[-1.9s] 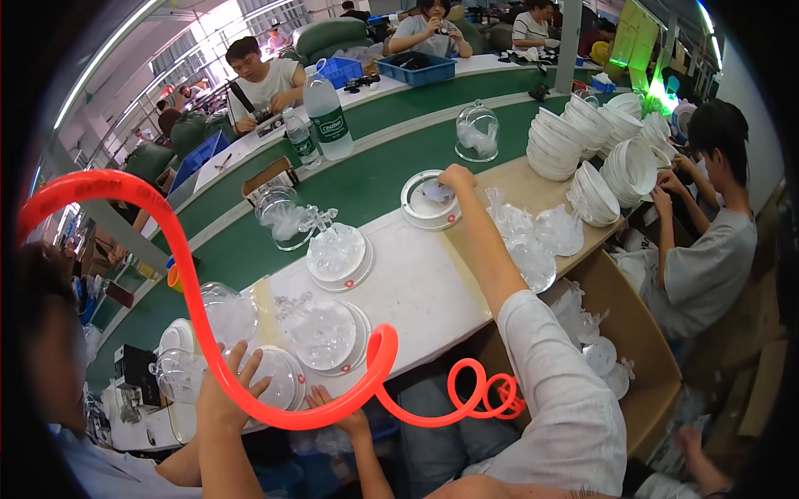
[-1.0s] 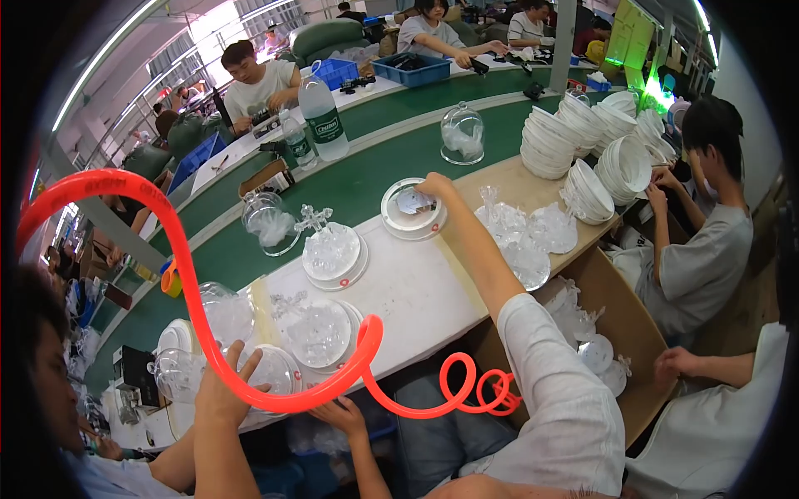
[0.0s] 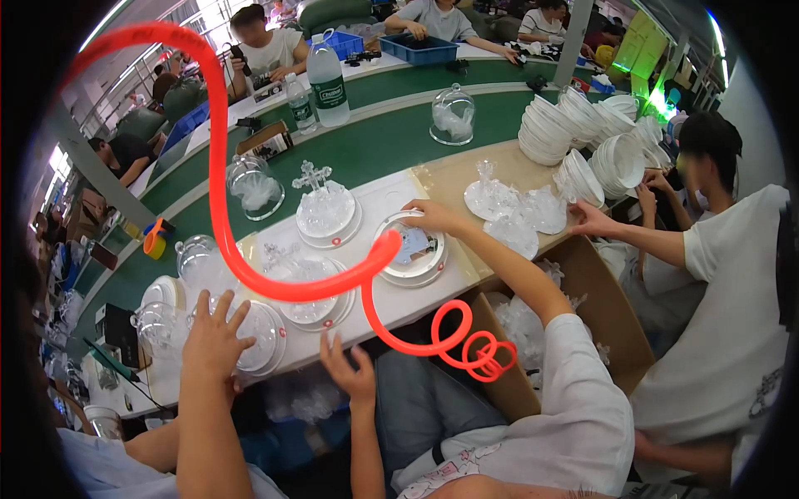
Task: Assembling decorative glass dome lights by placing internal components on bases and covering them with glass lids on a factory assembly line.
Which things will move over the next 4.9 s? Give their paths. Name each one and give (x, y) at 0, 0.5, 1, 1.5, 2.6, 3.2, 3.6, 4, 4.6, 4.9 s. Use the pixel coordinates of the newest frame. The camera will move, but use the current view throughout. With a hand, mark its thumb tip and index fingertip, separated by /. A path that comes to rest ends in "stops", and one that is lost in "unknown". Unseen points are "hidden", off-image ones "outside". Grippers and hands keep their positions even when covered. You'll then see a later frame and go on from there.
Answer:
white lamp base with circuit board: (411, 249) (404, 269) (404, 265) (401, 266) (404, 269) (389, 273) (401, 272) (406, 266) stops
clear cross ornament on disc: (491, 196) (491, 196) (491, 196) (478, 191) (402, 251) (412, 267) (413, 251) (409, 252) (404, 254) (402, 256)
left hand: (353, 347)/(336, 334) (416, 301)/(370, 268) (412, 301)/(370, 265) (409, 302)/(359, 270) (422, 297)/(361, 257) (388, 263)/(381, 239) (400, 290)/(364, 266) (417, 295)/(367, 265) stops
right hand: (400, 224)/(401, 214) (397, 234)/(399, 227) (467, 173)/(476, 161) (478, 170)/(483, 162) (414, 231)/(414, 218) (403, 234)/(394, 219) (412, 213)/(409, 205) (400, 215)/(398, 207) (395, 222)/(392, 215) (391, 225)/(387, 217)

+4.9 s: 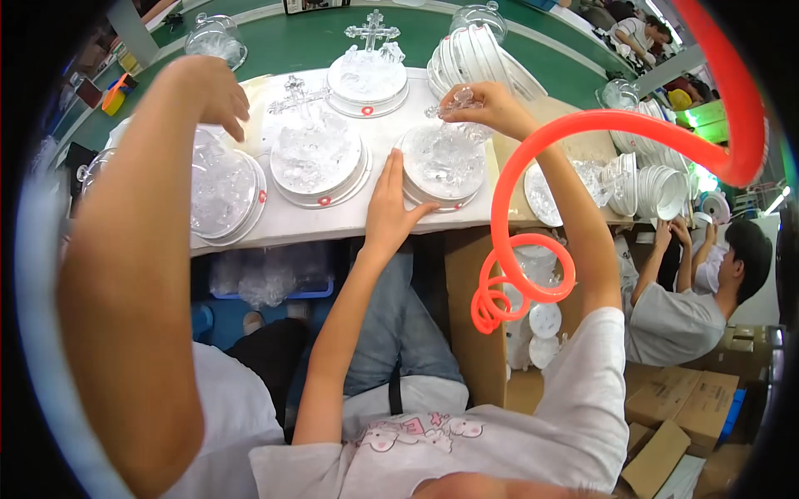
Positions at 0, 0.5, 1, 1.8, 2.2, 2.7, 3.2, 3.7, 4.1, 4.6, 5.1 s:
left hand: (436, 206)/(397, 151) (429, 203)/(392, 147) (419, 187)/(393, 147) (416, 188)/(389, 147) (419, 187)/(389, 146) (430, 190)/(399, 146) (431, 190)/(401, 142) (430, 189)/(402, 153) (431, 190)/(409, 147) (418, 184)/(385, 135) (378, 216)/(363, 187)
right hand: (449, 117)/(446, 108) (436, 122)/(435, 107) (430, 121)/(430, 104) (452, 146)/(446, 102) (450, 143)/(450, 100) (455, 149)/(463, 118) (454, 149)/(464, 119) (460, 183)/(474, 123) (464, 198)/(491, 126) (440, 204)/(466, 137) (511, 116)/(537, 81)

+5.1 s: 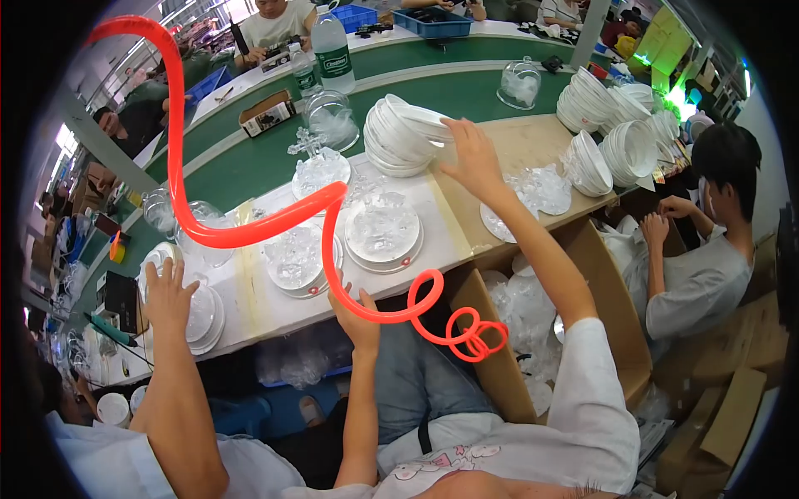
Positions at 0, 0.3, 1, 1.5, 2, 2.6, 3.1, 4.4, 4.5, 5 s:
white lamp base with circuit board: (385, 240) (385, 240) (385, 240) (385, 240) (385, 240) (362, 242) (324, 258) stops
clear cross ornament on disc: (381, 226) (381, 226) (381, 226) (381, 226) (381, 226) (358, 230) (317, 249) stops
white base with cross ornament: (300, 258) (300, 258) (300, 258) (301, 258) (300, 257) (288, 263) (255, 274) (249, 271) stops
white plastic ring base: (415, 119) (412, 121) (486, 188) (450, 188) stops
left hand: (362, 291)/(341, 272) (354, 349)/(334, 332) (335, 292)/(266, 294) (337, 283)/(263, 275) (333, 283)/(264, 272) (319, 292)/(257, 276) (279, 303)/(226, 282) (316, 323)/(295, 307) stops
right hand: (441, 164)/(445, 123) (439, 148)/(434, 125) (482, 214)/(495, 196) (440, 215)/(445, 195) (432, 255)/(431, 214) (394, 265)/(403, 211) (353, 278)/(357, 226) (404, 160)/(404, 122) (405, 157)/(408, 123) (405, 148)/(407, 127)

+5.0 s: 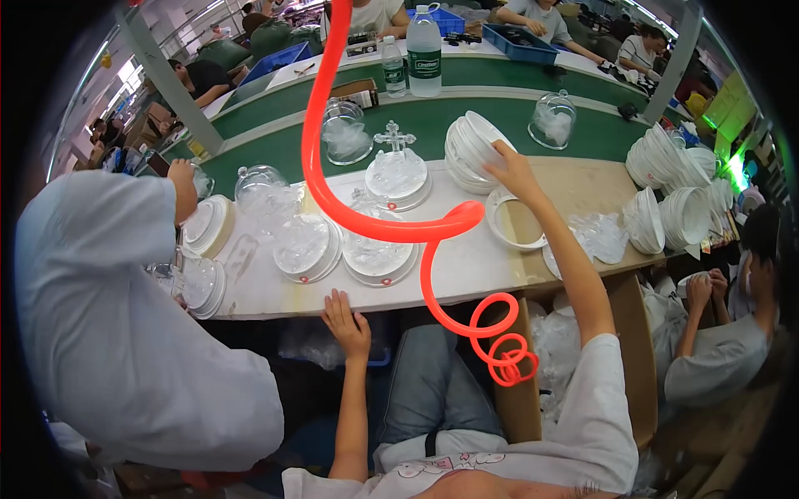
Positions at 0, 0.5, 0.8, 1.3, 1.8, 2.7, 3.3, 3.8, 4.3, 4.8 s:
white plastic ring base: (518, 217) (518, 217) (518, 217) (518, 217) (532, 197) (556, 179) stops
white plastic ring base: (488, 138) (507, 121) (510, 232) (464, 255) (467, 253) (466, 257) (461, 247) (462, 243) (473, 254) (473, 239)
clear cross ornament on disc: (562, 256) (562, 256) (562, 256) (562, 256) (562, 256) (562, 256) (566, 253) (570, 253) (572, 253) (540, 244)
right hand: (484, 165)/(489, 145) (504, 147)/(519, 136) (541, 226)/(541, 221) (505, 240)/(508, 225) (546, 196)/(537, 195) (581, 194)/(577, 190) (577, 220)/(581, 215) (576, 220)/(580, 214) (575, 223)/(583, 209) (547, 204)/(546, 192)

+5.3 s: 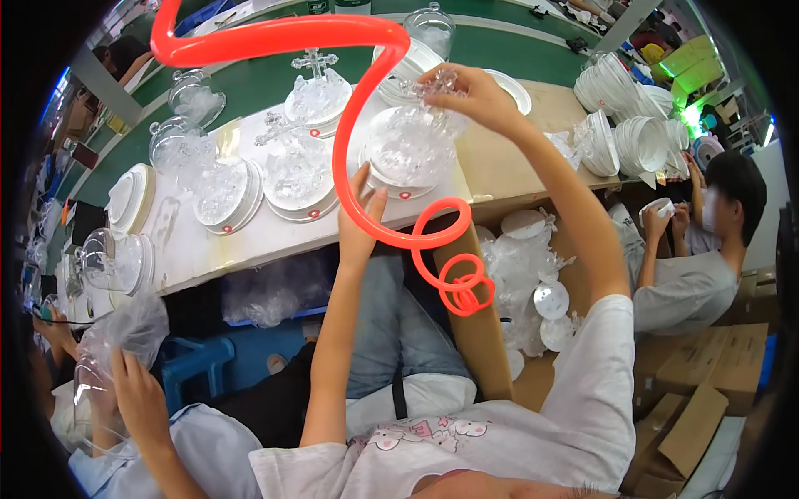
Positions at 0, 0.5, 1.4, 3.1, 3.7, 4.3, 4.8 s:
left hand: (383, 190)/(364, 165) (407, 201)/(358, 155) (402, 196)/(356, 156) unknown
right hand: (426, 100)/(420, 83) (403, 110)/(397, 97) (389, 115)/(380, 98) (400, 114)/(397, 101) (400, 115)/(399, 101) (404, 118)/(405, 105) (409, 124)/(410, 90)

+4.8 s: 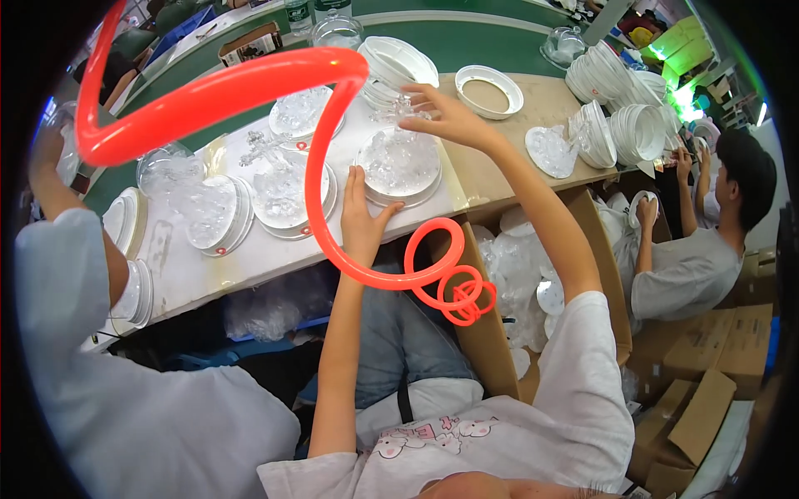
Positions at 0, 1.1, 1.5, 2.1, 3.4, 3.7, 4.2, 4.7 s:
white plastic ring base: (401, 175) (382, 167) stops
clear cross ornament on disc: (401, 158) (381, 153) stops
white plastic ring base: (402, 62) (402, 62) (402, 62) (406, 64) (481, 165) (482, 162) (465, 158) (466, 157)
left hand: (402, 205)/(358, 167) (320, 223)/(271, 201) (315, 222)/(264, 206) (297, 229)/(267, 214) (463, 200)/(464, 184) (475, 204)/(482, 187) (444, 191)/(452, 179) (462, 196)/(469, 177)
right hand: (403, 130)/(401, 93) (406, 193)/(420, 145) (398, 198)/(416, 148) (411, 89)/(414, 77) (509, 192)/(517, 181) (491, 202)/(503, 177) (574, 158)/(583, 150) (564, 132)/(568, 122)

